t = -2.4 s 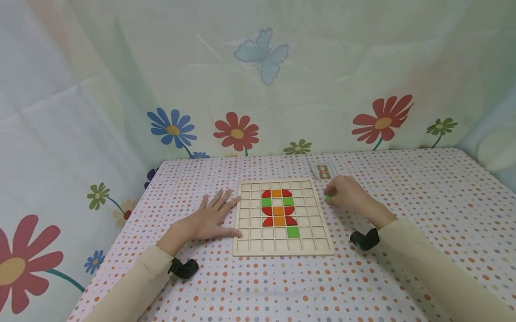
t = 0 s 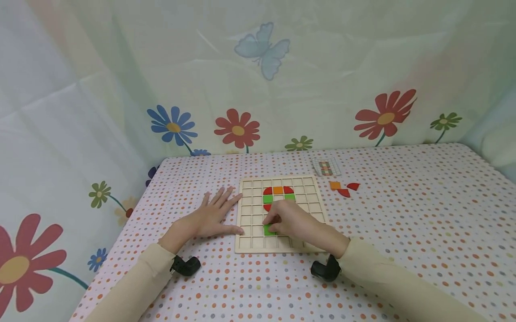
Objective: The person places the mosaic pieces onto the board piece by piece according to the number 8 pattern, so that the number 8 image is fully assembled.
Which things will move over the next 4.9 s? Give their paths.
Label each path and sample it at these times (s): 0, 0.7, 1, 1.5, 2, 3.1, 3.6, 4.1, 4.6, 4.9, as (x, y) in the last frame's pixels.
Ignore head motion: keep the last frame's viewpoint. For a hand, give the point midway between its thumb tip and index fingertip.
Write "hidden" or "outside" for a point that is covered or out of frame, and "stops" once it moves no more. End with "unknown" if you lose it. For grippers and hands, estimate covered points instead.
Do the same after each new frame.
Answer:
red quarter-circle tile: (343, 192) (343, 192) (343, 192) (342, 190) (344, 192) (315, 203) (273, 237) (272, 242) stops
right hand: (278, 229) (277, 228) (293, 224) (351, 192) (355, 194) (323, 207) (280, 235) stops

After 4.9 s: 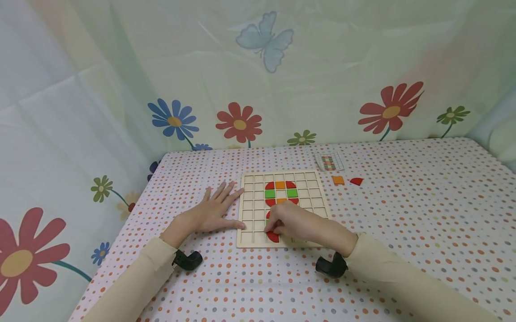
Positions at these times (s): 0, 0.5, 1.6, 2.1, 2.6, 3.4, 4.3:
orange square tile: (338, 180) (338, 180) (337, 180) (336, 188) (319, 192) (285, 237) (285, 237)
right hand: (280, 233) (282, 234) (346, 184) (345, 189) (325, 194) (292, 235) (292, 235)

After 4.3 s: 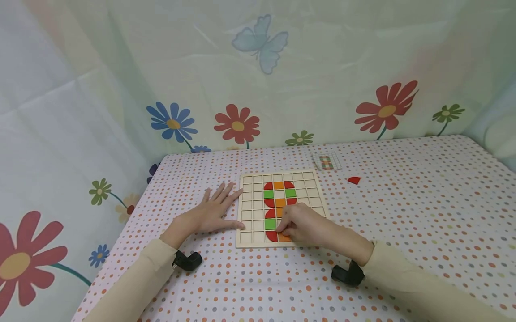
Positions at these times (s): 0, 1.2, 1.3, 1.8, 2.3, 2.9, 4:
red quarter-circle tile: (354, 180) (352, 179) (354, 179) (355, 180) (353, 185) (312, 212) (296, 236)
right hand: (291, 234) (363, 181) (364, 182) (367, 183) (358, 191) (321, 218) (303, 233)

